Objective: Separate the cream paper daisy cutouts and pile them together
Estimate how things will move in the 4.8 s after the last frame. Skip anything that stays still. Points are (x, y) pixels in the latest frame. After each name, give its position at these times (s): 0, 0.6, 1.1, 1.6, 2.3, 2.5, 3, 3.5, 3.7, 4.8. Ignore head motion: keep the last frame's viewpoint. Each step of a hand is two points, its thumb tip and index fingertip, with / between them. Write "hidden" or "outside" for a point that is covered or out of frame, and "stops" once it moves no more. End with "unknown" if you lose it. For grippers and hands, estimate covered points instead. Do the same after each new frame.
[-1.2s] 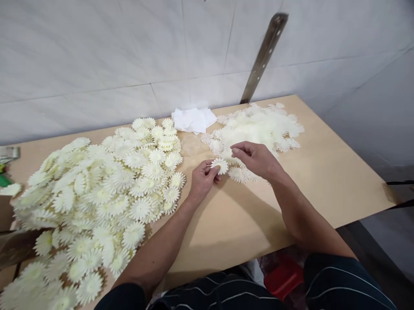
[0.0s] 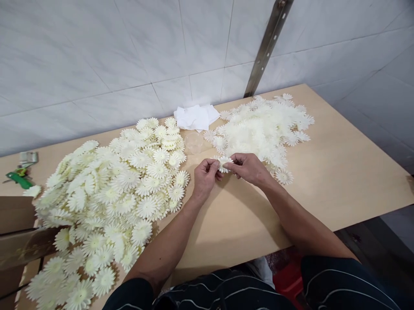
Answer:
left hand: (222, 159)/(219, 165) (221, 158)/(219, 164) (220, 156)/(219, 165) (219, 157)/(219, 166) (221, 159)/(215, 164) (229, 165)/(222, 165) (224, 160)/(219, 167) (221, 159)/(221, 164) (220, 161)/(221, 165) (227, 162)/(222, 169)
right hand: (219, 163)/(234, 170) (222, 162)/(229, 168) (231, 154)/(239, 164) (221, 165)/(230, 174) (225, 158)/(236, 169) (226, 159)/(229, 167) (268, 128)/(267, 123) (231, 157)/(231, 152) (222, 163)/(224, 159) (226, 156)/(237, 169)

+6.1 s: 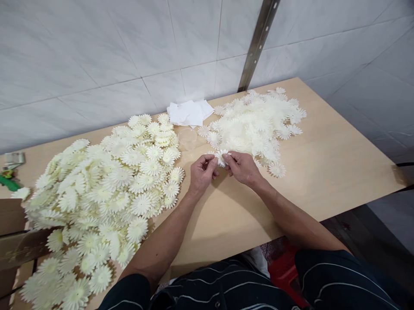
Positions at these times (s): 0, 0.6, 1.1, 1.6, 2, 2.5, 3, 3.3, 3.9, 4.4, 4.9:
stack of cream paper daisies: (221, 158) (221, 158) (219, 159) (215, 158) (214, 159) (215, 158) (216, 165) (218, 172) (218, 173) (219, 174) (220, 162)
cream paper daisy cutout: hidden hidden hidden (230, 159) (232, 160) (248, 150) hidden hidden hidden hidden hidden
left hand: (220, 156)/(216, 159) (220, 157)/(217, 159) (217, 155)/(213, 161) (213, 152)/(210, 159) (215, 153)/(210, 160) (214, 153)/(210, 160) (218, 154)/(213, 163) (224, 159)/(221, 160) (225, 160)/(218, 168) (225, 160)/(219, 166) (221, 157)/(215, 153)
right hand: (219, 152)/(228, 167) (219, 158)/(229, 167) (218, 153)/(225, 160) (224, 155)/(226, 154) (225, 152)/(242, 162) (247, 136)/(253, 157) (240, 143)/(248, 154) (227, 150)/(239, 166) (243, 138)/(248, 154) (233, 154)/(234, 145) (266, 135)/(267, 129)

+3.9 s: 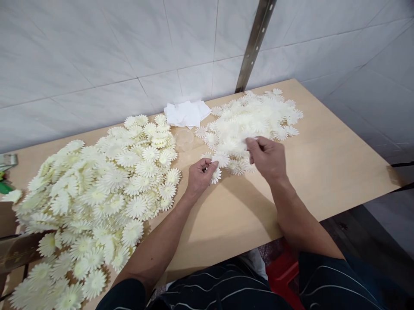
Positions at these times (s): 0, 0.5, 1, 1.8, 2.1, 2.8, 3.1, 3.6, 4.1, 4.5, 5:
stack of cream paper daisies: (215, 174) (216, 175) (217, 163) (218, 158) (218, 159) (220, 162) (220, 160) (218, 159) (217, 157) (217, 158) (221, 157)
left hand: (222, 161)/(215, 169) (222, 161)/(216, 167) (217, 158)/(212, 154) (218, 160)/(215, 153) (212, 156)/(209, 154) (211, 155)/(213, 159) (215, 158)/(214, 161) (218, 158)/(214, 164) (214, 157)/(211, 163) (215, 158)/(211, 163) (218, 160)/(215, 165)
right hand: (240, 139)/(245, 156) (229, 155)/(231, 146) (263, 136)/(263, 130) (214, 161)/(219, 157) (216, 159)/(226, 166) (220, 152)/(236, 166) (224, 150)/(234, 168) (224, 149)/(235, 167) (243, 139)/(250, 156) (274, 130)/(282, 127) (215, 161)/(230, 169)

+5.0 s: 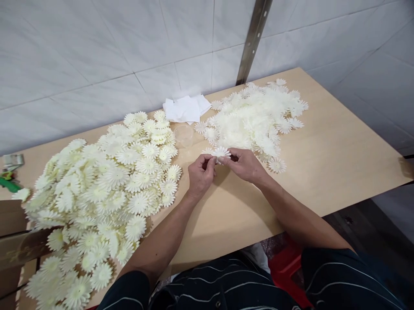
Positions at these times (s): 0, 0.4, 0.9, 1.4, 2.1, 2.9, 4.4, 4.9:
left hand: (218, 155)/(215, 161) (219, 156)/(217, 162) (214, 153)/(215, 158) (221, 157)/(216, 159) (219, 157)/(216, 159) (218, 154)/(216, 161) (219, 158)/(219, 158) (224, 164)/(228, 164)
right hand: (215, 156)/(230, 164) (221, 154)/(236, 163) (223, 147)/(235, 164) (221, 148)/(236, 164) (219, 149)/(233, 165) (221, 152)/(220, 157) (289, 123)/(297, 110) (228, 152)/(226, 147)

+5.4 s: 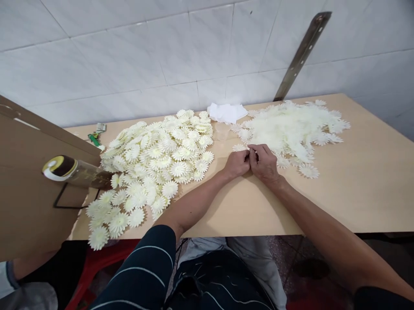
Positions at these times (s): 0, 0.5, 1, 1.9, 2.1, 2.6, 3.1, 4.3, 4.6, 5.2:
stack of cream paper daisies: hidden hidden (207, 156) (232, 150) (236, 150) (238, 149) (246, 149) (277, 152) (269, 147) (285, 142)
left hand: (249, 157)/(251, 162) (223, 155)/(226, 154) (206, 161)/(205, 157) (230, 145)/(226, 148) (234, 147)/(232, 151) (234, 148)/(233, 152) (244, 152)/(239, 160) (241, 146)/(236, 154) (241, 148)/(238, 156) (241, 150)/(238, 156)
right hand: (251, 149)/(245, 146) (252, 147)/(247, 143) (250, 147)/(244, 144) (246, 150)/(241, 146) (239, 157)/(237, 143) (236, 156)/(238, 142) (243, 148)/(241, 152) (268, 145)/(267, 138) (264, 137)/(266, 148) (280, 138)/(287, 133)

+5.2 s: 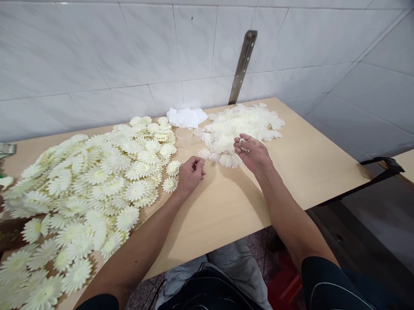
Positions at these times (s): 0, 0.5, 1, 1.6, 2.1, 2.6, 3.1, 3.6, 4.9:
stack of cream paper daisies: (243, 145) (248, 145) (230, 155) (210, 166) (203, 162) stops
left hand: (206, 158)/(205, 164) (227, 164)/(223, 154) (209, 164)/(212, 164) (208, 166)/(207, 161) (202, 158)/(197, 164) (205, 160)/(200, 168) (205, 160)/(203, 167) (207, 161)/(202, 166) (205, 159)/(199, 166)
right hand: (238, 142)/(243, 136) (244, 130)/(243, 141) (224, 140)/(228, 152) (209, 157)/(202, 154) (203, 159)/(211, 170) (200, 169)/(203, 161) (204, 164)/(200, 165) (207, 162)/(207, 163) (205, 161)/(213, 172)

